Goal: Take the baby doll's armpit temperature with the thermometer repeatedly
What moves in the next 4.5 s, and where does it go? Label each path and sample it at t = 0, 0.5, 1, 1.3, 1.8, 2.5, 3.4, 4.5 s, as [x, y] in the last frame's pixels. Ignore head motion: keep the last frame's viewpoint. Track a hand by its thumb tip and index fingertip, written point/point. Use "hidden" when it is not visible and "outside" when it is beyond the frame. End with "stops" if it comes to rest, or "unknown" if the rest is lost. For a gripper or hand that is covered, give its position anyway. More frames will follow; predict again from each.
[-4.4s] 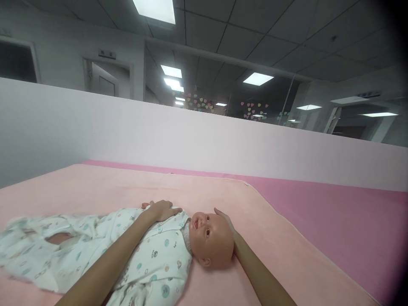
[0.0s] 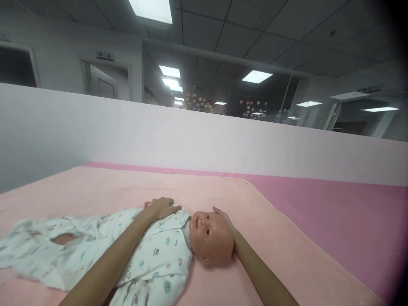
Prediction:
glass thermometer with blue end: hidden hidden hidden hidden hidden [187, 190] [188, 174] [189, 175]
white patterned baby onesie: [138, 253] [138, 253] [135, 247] [135, 246] [134, 246] [137, 248] [128, 243] [128, 243]
left hand: [181, 206]/[172, 209] [168, 233]/[174, 219] [166, 205]/[171, 210] [169, 205]/[174, 209] [165, 207]/[172, 210] [164, 226]/[167, 226] [168, 180]/[170, 172] [169, 175]/[173, 172]
right hand: [212, 206]/[201, 218] [214, 199]/[208, 202] [168, 222]/[168, 227] [160, 221]/[157, 220] unknown

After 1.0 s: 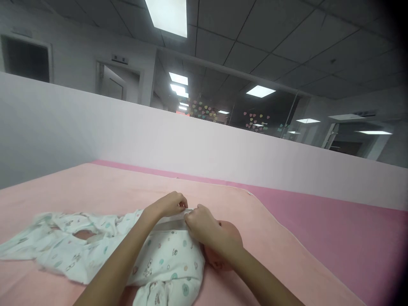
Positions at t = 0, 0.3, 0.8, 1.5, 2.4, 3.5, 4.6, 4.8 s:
glass thermometer with blue end: hidden hidden hidden [207, 196] [209, 181] [210, 181] [252, 260] [255, 266]
white patterned baby onesie: [148, 247] [148, 246] [148, 246] [152, 248] [164, 239] [164, 239] [164, 239] [125, 242]
left hand: [182, 208]/[186, 213] [185, 208]/[189, 212] [182, 210]/[186, 213] [182, 228]/[183, 228] [198, 185]/[197, 178] [200, 181]/[199, 178] [186, 220]/[184, 230] [190, 222]/[189, 231]
right hand: [184, 225]/[184, 230] [174, 224]/[171, 222] unknown

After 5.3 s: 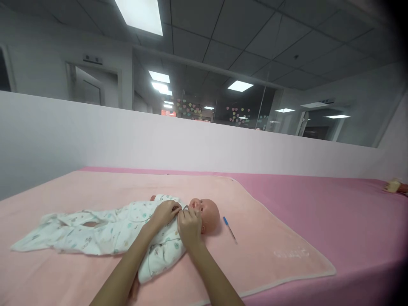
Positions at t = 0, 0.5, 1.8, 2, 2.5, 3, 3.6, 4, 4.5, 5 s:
left hand: [180, 207]/[181, 213] [179, 208]/[182, 212] [178, 206]/[179, 212] [177, 212]/[180, 212] [177, 209]/[181, 212] [178, 209]/[181, 212] [178, 210]/[180, 213] [178, 209]/[180, 212] [177, 209]/[183, 209] [169, 207]/[170, 208]

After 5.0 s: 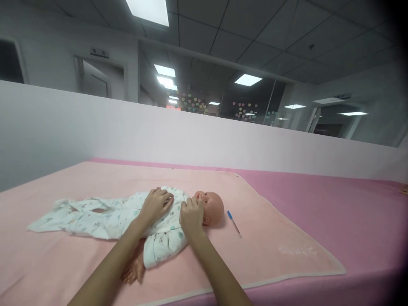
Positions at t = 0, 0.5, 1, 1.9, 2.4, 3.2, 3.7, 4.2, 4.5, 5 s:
left hand: [173, 198]/[174, 200] [169, 198]/[172, 203] [169, 198]/[172, 201] [169, 197]/[169, 204] [169, 198]/[170, 204] [167, 201]/[170, 204] stops
right hand: [184, 209]/[184, 209] [172, 203]/[173, 204] [171, 205]/[172, 205] [172, 205]/[169, 204] [171, 203]/[169, 205] [173, 203]/[168, 201] [174, 203]/[168, 201] stops

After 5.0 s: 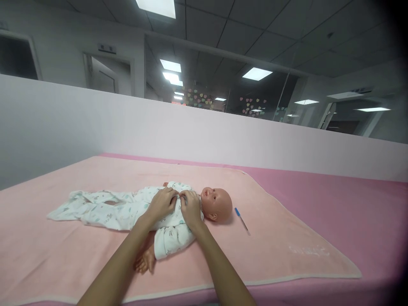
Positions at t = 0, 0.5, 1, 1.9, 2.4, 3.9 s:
white patterned baby onesie: [140, 205] [140, 205] [140, 204] [133, 207] [128, 208] [129, 207]
left hand: [175, 197]/[179, 199] [176, 197]/[179, 198] [178, 194]/[178, 199] [167, 191]/[165, 195] [164, 199]/[165, 198] [156, 197]/[163, 198]
right hand: [184, 197]/[179, 197] [184, 197]/[179, 197] [184, 197]/[178, 197] [180, 198]/[179, 195] [167, 197]/[166, 198] [163, 204]/[162, 202]

